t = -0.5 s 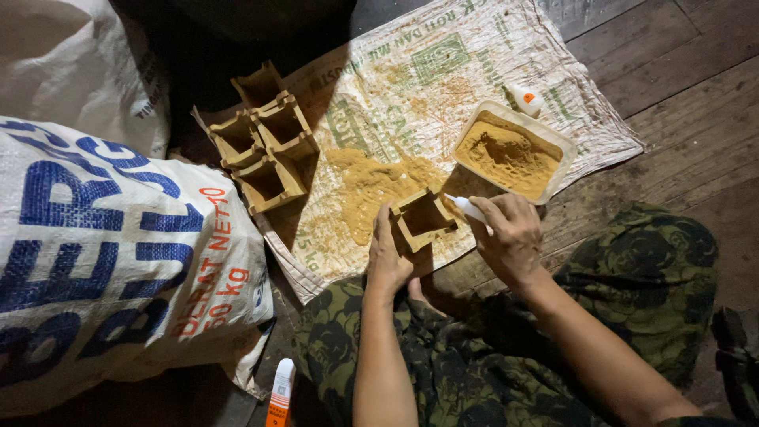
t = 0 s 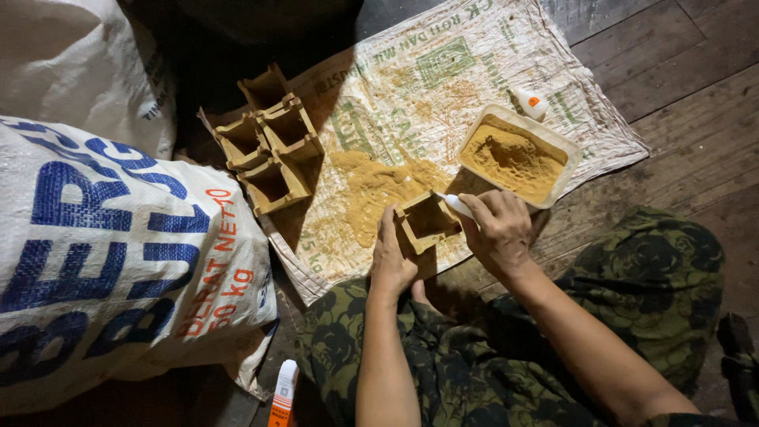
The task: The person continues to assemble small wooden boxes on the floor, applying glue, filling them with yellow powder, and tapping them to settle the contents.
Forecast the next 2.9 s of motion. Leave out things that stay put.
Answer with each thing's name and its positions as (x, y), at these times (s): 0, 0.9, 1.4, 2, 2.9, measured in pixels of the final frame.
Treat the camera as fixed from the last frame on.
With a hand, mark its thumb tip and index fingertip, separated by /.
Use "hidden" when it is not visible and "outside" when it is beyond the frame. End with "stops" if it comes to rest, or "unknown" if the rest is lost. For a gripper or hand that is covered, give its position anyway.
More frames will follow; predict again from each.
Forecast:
small white glue bottle: (459, 206) (462, 205) (452, 221) (439, 223) (455, 218)
left hand: (420, 251)/(393, 204) (419, 253)/(398, 205) (414, 258)/(403, 204) (408, 264)/(408, 206) (413, 264)/(408, 206)
right hand: (464, 207)/(463, 199) (471, 208)/(470, 201) (453, 223)/(455, 213) (442, 226)/(439, 215) (461, 221)/(460, 212)

